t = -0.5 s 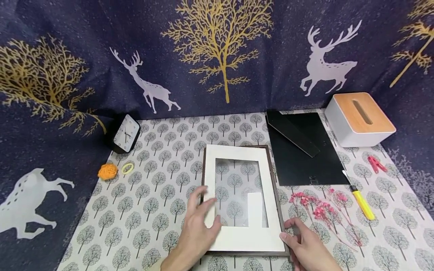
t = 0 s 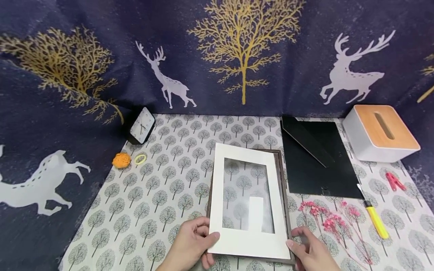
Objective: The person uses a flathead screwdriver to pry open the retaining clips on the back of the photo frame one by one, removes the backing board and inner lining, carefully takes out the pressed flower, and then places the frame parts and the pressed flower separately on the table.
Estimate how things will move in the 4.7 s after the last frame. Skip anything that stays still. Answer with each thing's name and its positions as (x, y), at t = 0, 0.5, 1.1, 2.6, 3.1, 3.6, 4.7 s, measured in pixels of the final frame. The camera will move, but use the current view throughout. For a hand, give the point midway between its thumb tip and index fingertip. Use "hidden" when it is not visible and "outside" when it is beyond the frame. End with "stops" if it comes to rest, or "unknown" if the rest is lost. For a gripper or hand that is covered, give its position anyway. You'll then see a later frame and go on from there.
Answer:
white rectangular mat board: (248, 201) (204, 157) (176, 147) stops
left hand: (220, 233) (167, 199) (145, 167) (165, 182) (206, 215) stops
right hand: (288, 239) (287, 240) (288, 242) (284, 242) (283, 245) (286, 252) unknown

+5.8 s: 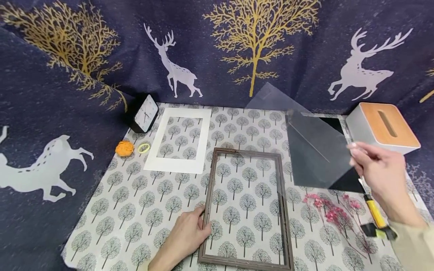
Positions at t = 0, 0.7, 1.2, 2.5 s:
clear plastic sheet: (300, 135) (262, 132) (253, 135) (250, 135)
left hand: (207, 218) (201, 227) stops
right hand: (349, 148) (297, 110) (290, 108) (280, 109)

